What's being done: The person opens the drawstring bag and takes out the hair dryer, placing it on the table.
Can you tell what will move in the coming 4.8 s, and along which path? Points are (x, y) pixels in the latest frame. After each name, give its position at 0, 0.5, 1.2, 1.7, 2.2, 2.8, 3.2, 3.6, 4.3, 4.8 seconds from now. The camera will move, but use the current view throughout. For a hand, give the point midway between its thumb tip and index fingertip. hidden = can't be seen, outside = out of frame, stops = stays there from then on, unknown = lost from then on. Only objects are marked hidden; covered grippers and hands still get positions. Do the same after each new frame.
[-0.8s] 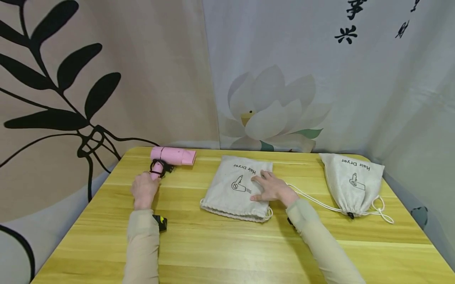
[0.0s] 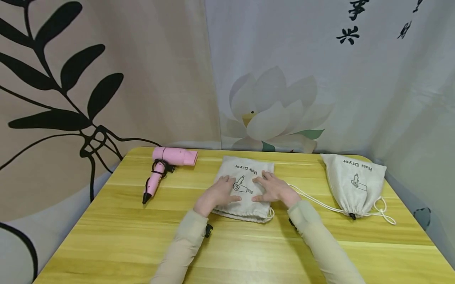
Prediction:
flat beige drawstring bag: (241, 187) (242, 188) (241, 188) (238, 186) (223, 182) (218, 181) stops
off-white drawstring bag: (355, 184) (355, 184) (355, 183) (352, 183) (338, 181) (317, 179) (302, 178) (295, 177) (281, 176) (275, 175)
left hand: (234, 187) (236, 195) (236, 195) (233, 193) (219, 189) (212, 188) stops

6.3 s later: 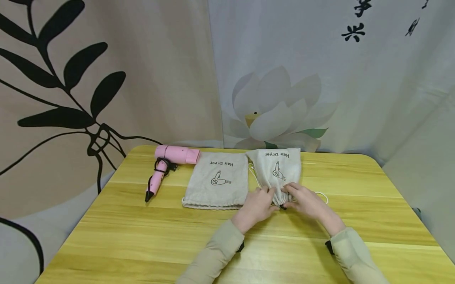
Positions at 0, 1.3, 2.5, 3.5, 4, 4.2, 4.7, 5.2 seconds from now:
left hand: (272, 198) (271, 196) (267, 188) (266, 182) (265, 184) (264, 184) (262, 184) (260, 184)
right hand: (278, 197) (281, 195) (281, 188) (281, 186) (283, 186) (283, 186) stops

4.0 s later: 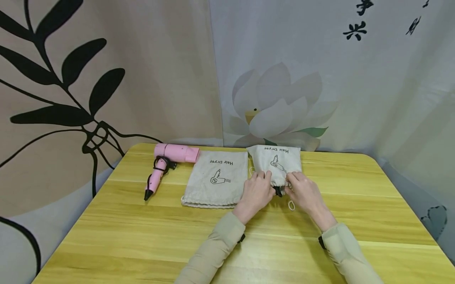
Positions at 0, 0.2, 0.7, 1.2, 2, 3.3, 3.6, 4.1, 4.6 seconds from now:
left hand: (265, 183) (264, 183) (262, 183) (260, 183) (258, 183) (251, 181) (250, 185) stops
right hand: (283, 185) (283, 185) (285, 184) (286, 184) (290, 184) (301, 185) (304, 187) (307, 190) (302, 191)

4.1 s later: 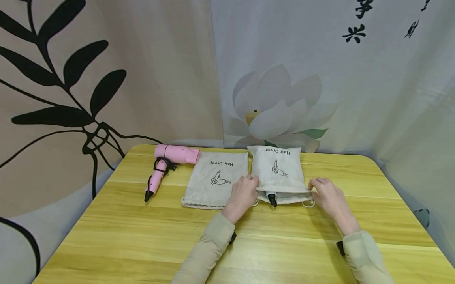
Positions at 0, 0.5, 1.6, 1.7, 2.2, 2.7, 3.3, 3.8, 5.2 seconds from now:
off-white drawstring bag: (277, 173) (278, 172) (278, 171) (278, 171) (278, 171) (278, 172) (279, 174) (283, 178) (284, 179)
white hair dryer: (272, 197) (272, 197) hidden hidden (273, 193) (277, 191) (287, 196) (305, 199) (307, 198)
left hand: (250, 188) (251, 188) (258, 186) (258, 187) (258, 189) (258, 191) (268, 197) (261, 184) (253, 180)
right hand: (307, 191) (302, 192) (268, 191) (268, 191) (268, 190) (272, 193) (282, 197) (298, 200) (298, 200)

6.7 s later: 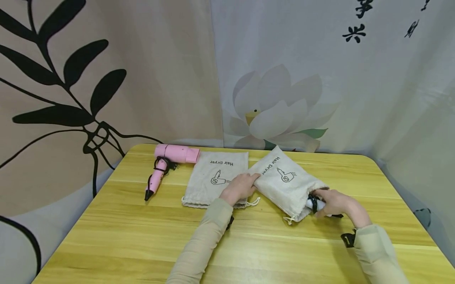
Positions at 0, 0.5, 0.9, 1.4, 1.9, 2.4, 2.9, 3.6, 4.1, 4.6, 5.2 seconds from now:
white hair dryer: (314, 204) (310, 200) (310, 199) (313, 201) (314, 202) (315, 203) (317, 205) (318, 206) (316, 203) (308, 198) (306, 199)
right hand: (308, 203) (302, 201) (304, 200) (308, 201) (312, 203) (316, 204) (313, 205) (317, 207) (314, 206) stops

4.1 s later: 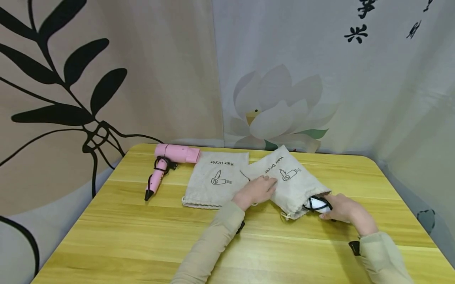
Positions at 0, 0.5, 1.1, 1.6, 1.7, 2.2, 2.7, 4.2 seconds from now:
white hair dryer: (316, 204) (308, 199) (307, 200) (305, 202) (305, 202) (304, 203) (303, 203) (318, 218)
left hand: (272, 182) (274, 184) (273, 188) (272, 191) (272, 191) (272, 192) (271, 192) (270, 187)
right hand: (315, 206) (315, 204) (314, 205) (316, 207) (316, 207) (316, 209) (316, 209) (337, 221)

